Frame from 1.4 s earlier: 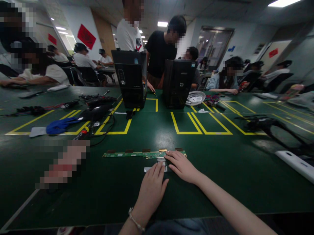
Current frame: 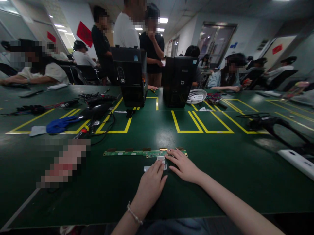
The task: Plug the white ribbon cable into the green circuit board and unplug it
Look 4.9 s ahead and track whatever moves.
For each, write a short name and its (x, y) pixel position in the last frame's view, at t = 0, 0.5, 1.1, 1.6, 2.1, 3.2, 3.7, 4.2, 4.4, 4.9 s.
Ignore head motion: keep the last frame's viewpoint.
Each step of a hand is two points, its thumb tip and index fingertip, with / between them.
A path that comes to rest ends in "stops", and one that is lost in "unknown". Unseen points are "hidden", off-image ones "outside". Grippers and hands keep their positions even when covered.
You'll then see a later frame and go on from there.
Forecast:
white ribbon cable: (148, 168) (149, 191) (158, 167) (150, 173) (149, 172) hidden (240, 146) (241, 147) (240, 147) (242, 152)
long green circuit board: (146, 153) (146, 152) (147, 152) (146, 153) (148, 152) hidden (254, 150) stops
left hand: (164, 175)/(166, 164) (160, 173)/(165, 165) (157, 172)/(161, 163) (135, 178)/(138, 169) (136, 176)/(139, 167) stops
right hand: (170, 167)/(164, 156) (171, 168)/(164, 156) (172, 164)/(165, 156) (170, 166)/(161, 160) (167, 175)/(159, 161) unknown

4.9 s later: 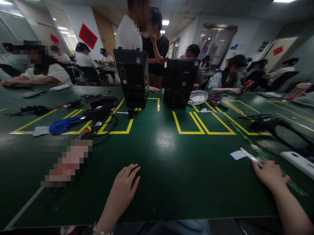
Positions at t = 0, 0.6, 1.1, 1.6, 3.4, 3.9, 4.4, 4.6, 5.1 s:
white ribbon cable: (244, 153) (194, 161) (154, 181) (157, 171) (155, 171) stops
long green circuit board: (257, 151) (257, 151) (257, 151) (257, 151) hidden (239, 154) (222, 147) (205, 145) (162, 147)
left hand: (138, 177)/(141, 167) (138, 176)/(141, 167) (144, 178)/(149, 169) (165, 188)/(170, 175) (162, 186)/(168, 178) stops
right hand: (255, 158)/(261, 161) (208, 169)/(204, 159) (172, 186)/(164, 169) (180, 184)/(173, 167) unknown

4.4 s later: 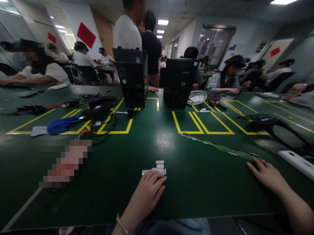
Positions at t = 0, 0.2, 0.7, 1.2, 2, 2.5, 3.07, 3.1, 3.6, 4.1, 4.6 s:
white ribbon cable: (154, 170) (154, 170) (154, 170) (155, 171) (150, 171) (146, 171) (148, 169) stops
long green circuit board: (221, 147) (205, 144) (161, 147) (150, 149) stops
left hand: (162, 186)/(168, 178) (162, 186)/(168, 178) (162, 187)/(168, 180) (162, 187)/(169, 181) (163, 184)/(169, 175) (163, 180)/(165, 170) (168, 177)/(168, 164) (168, 177)/(167, 164) (168, 175)/(167, 163) (169, 178)/(166, 163) (169, 181)/(166, 164)
right hand: (245, 161)/(251, 157) (231, 158)/(234, 151) (191, 160)/(189, 149) (183, 150)/(180, 144) (173, 160)/(169, 151) (172, 167)/(167, 156) (172, 166)/(167, 155) unknown

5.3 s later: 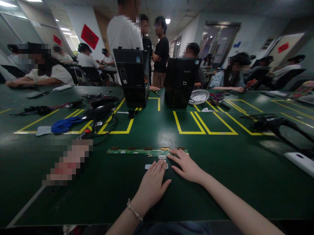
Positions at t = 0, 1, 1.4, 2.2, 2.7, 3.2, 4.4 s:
white ribbon cable: (149, 166) (151, 172) (157, 172) hidden hidden (245, 152) (166, 167)
long green circuit board: (148, 152) (148, 153) (154, 154) hidden hidden (259, 153) (263, 156)
left hand: (169, 180)/(167, 164) (127, 182)/(128, 172) stops
right hand: (173, 167)/(167, 156) (167, 176)/(160, 162) (173, 183)/(166, 164) unknown

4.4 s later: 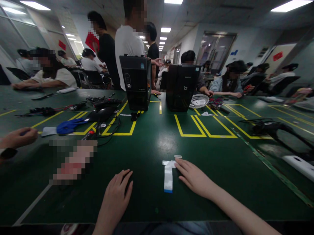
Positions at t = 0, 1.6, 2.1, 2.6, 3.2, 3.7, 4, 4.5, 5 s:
white ribbon cable: (169, 168) (146, 178) (146, 178) (146, 178) (146, 178) (146, 178) (146, 178) (146, 178) (149, 172)
long green circuit board: (261, 157) (261, 157) (235, 157) (221, 157) (167, 149) (155, 150) (154, 149) (154, 150) (151, 152)
left hand: (131, 182)/(132, 171) (132, 181)/(132, 171) (132, 182)/(132, 171) (132, 181)/(132, 171) (132, 181)/(132, 171) (132, 181)/(132, 171) (132, 181)/(132, 171) (139, 180)/(140, 170) (165, 178)/(167, 169)

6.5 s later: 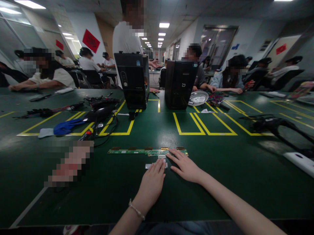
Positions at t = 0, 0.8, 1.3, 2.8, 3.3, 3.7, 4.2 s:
white ribbon cable: (149, 166) (152, 191) (160, 166) (193, 160) (224, 155) (246, 151) (248, 152)
long green circuit board: (148, 152) (148, 152) (148, 152) (202, 152) (234, 152) (260, 153) (260, 152)
left hand: (163, 173)/(166, 163) (161, 169)/(166, 162) (156, 167)/(161, 158) (133, 179)/(136, 170) stops

